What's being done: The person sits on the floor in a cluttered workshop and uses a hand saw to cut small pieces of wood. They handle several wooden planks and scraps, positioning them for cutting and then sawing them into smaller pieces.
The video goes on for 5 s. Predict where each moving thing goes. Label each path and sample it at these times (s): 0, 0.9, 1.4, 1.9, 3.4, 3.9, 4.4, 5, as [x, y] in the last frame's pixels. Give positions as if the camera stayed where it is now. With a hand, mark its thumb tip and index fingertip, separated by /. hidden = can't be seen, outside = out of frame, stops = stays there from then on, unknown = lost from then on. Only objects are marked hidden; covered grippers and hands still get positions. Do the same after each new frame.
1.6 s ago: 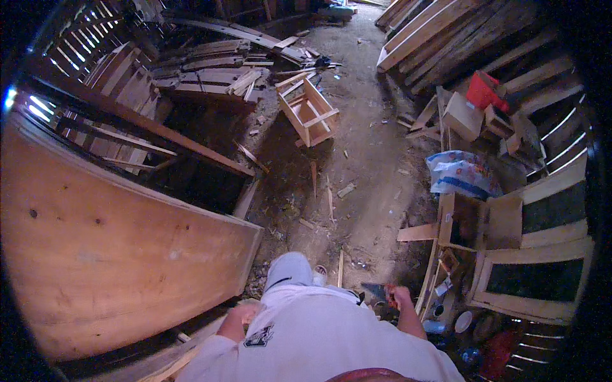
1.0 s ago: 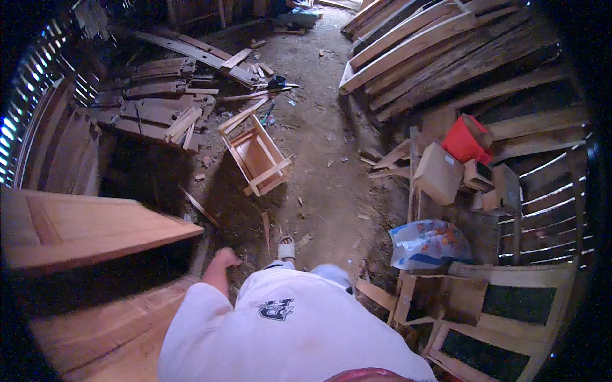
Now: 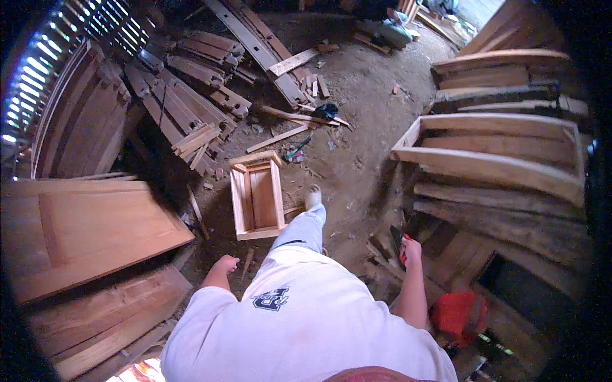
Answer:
hand saw with red handle: [400, 243] [322, 107] [286, 113] [292, 130] stops
flat light wooden strip: hidden hidden hidden hidden [309, 89] [263, 165] [263, 176] [262, 174]
left hand: [240, 261]/[236, 268] [295, 191]/[296, 200] [328, 183]/[325, 186] [279, 193]/[276, 193] [256, 188]/[249, 190] [265, 167]/[257, 170] [270, 173]/[262, 175] [271, 171]/[262, 175]
right hand: [402, 240]/[402, 246] [341, 122]/[336, 121] [311, 121]/[301, 119] [323, 135]/[315, 135] [310, 105]/[308, 106] [284, 158]/[274, 154] [309, 84]/[312, 86] [312, 80]/[314, 78]

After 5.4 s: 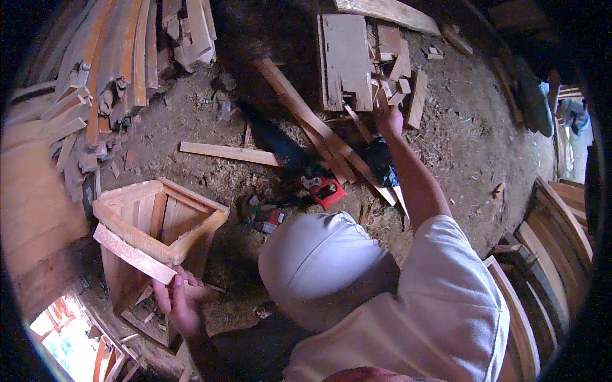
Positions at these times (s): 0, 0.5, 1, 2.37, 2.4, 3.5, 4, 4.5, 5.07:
flat light wooden strip: [151, 266] [150, 281] [124, 287] [123, 281] [123, 281] [122, 314] [148, 322] stops
bunch of short wood offcuts: [387, 93] [398, 88] [84, 332] [127, 306] [128, 304] [122, 290] [120, 298] [122, 293] [125, 292]
left hand: [178, 277]/[168, 262] [174, 296]/[174, 284] [126, 293]/[129, 282] [132, 282]/[136, 277] [132, 282]/[136, 277] [136, 316]/[135, 312] [152, 322]/[149, 320] stops
right hand: [377, 109]/[386, 110] [409, 105]/[405, 105] [127, 261]/[118, 234] [161, 286]/[159, 271] [162, 285]/[158, 269] [156, 282]/[154, 264] [146, 289]/[144, 274] [147, 289]/[145, 273] [150, 294]/[147, 278]

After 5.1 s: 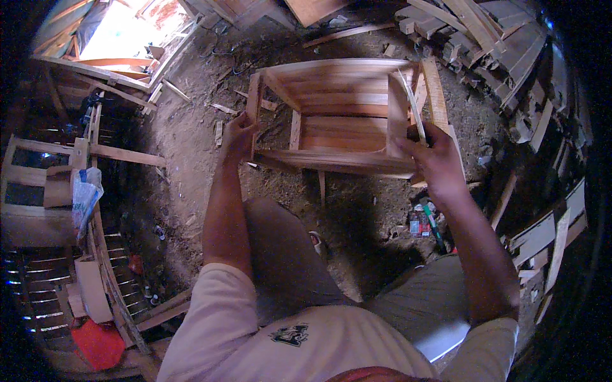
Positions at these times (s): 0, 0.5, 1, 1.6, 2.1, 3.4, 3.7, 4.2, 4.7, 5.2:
hand saw with red handle: [475, 200] [475, 200] [475, 200] [475, 200] [475, 200] [472, 227] [472, 228] [473, 229] [531, 276] [564, 271]
flat light wooden strip: [251, 116] [265, 112] [265, 116] [282, 106] [247, 119] [250, 114] [238, 112] [332, 74] [448, 147] [521, 217]
bunch of short wood offcuts: [404, 111] [296, 72] [289, 78] [307, 67] [526, 142] [453, 199] stops
left hand: [257, 123]/[252, 115] [272, 124]/[269, 123] [273, 128]/[268, 127] [282, 124]/[279, 123] [255, 125]/[256, 122] [257, 120]/[250, 120] [241, 113]/[235, 114] [323, 92]/[314, 78] [426, 153]/[438, 126] [513, 216]/[513, 204]
right hand: [401, 142]/[407, 134] [288, 83]/[295, 78] [277, 86]/[285, 87] [289, 81]/[295, 79] [518, 168]/[519, 163] [487, 196]/[499, 188] [493, 200]/[503, 196] [483, 235]/[488, 233] [529, 316]/[538, 304] [547, 300]/[552, 295]

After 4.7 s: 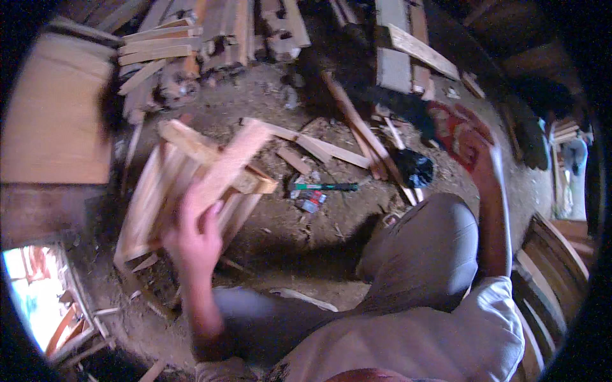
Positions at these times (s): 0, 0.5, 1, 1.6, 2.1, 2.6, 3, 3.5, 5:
hand saw with red handle: [421, 115] [431, 65] [453, 120] [436, 144] [428, 141] [416, 131] [414, 136] [417, 135] [413, 167]
flat light wooden strip: [222, 174] [350, 103] [414, 90] [398, 93] [399, 96] stops
left hand: [216, 199]/[196, 177] [339, 117]/[329, 109] [411, 93]/[413, 86] [398, 91]/[405, 84] [403, 95]/[406, 89] stops
right hand: [465, 131]/[459, 112] [464, 96]/[462, 86] [474, 147]/[475, 140] [463, 166]/[465, 159] [451, 157]/[455, 149] [438, 152]/[443, 143] [439, 158]/[444, 147] [446, 152]/[448, 142] [448, 180]/[451, 167]

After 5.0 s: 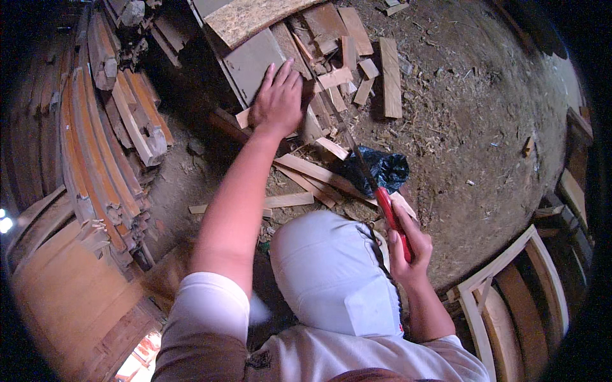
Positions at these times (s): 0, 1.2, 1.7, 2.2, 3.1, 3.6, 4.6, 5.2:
hand saw with red handle: [365, 172] [354, 79] [329, 9] [310, 62] [331, 93] [372, 181] [338, 56] [324, 70]
left hand: [294, 92]/[296, 76] [312, 91]/[303, 76] [314, 93]/[303, 78] [312, 91]/[306, 76] [294, 93]/[292, 82] [301, 88]/[300, 77] [316, 90]/[306, 74] [297, 89]/[300, 78]
right hand: [395, 226]/[399, 196] [394, 115]/[391, 93] [355, 40]/[357, 20] [341, 110]/[344, 86] [355, 144]/[358, 118] [400, 244]/[406, 217] [360, 109]/[366, 86] [357, 116]/[357, 94]

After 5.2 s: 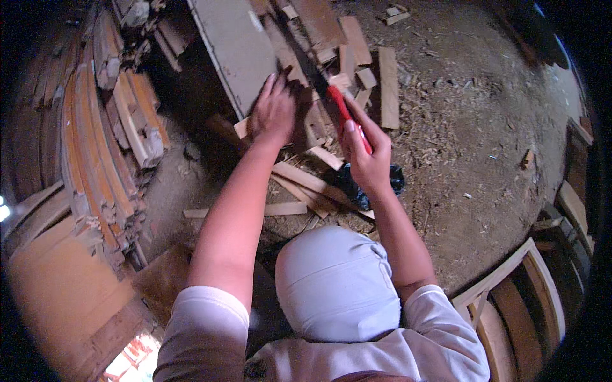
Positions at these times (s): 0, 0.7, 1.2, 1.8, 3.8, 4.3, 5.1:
hand saw with red handle: [318, 78] [337, 110] [353, 155] [348, 165] [326, 92] [336, 132] [332, 105]
left hand: [292, 98]/[296, 87] [294, 99]/[293, 88] [293, 102]/[294, 91] [291, 102]/[290, 93] [291, 109]/[291, 96] [287, 107]/[286, 96] [289, 109]/[287, 100]
right hand: [349, 126]/[350, 103] [367, 160]/[369, 133] [377, 212]/[380, 184] [372, 218]/[373, 188] [348, 142]/[352, 118] [356, 185]/[360, 157] [352, 159]/[355, 134]

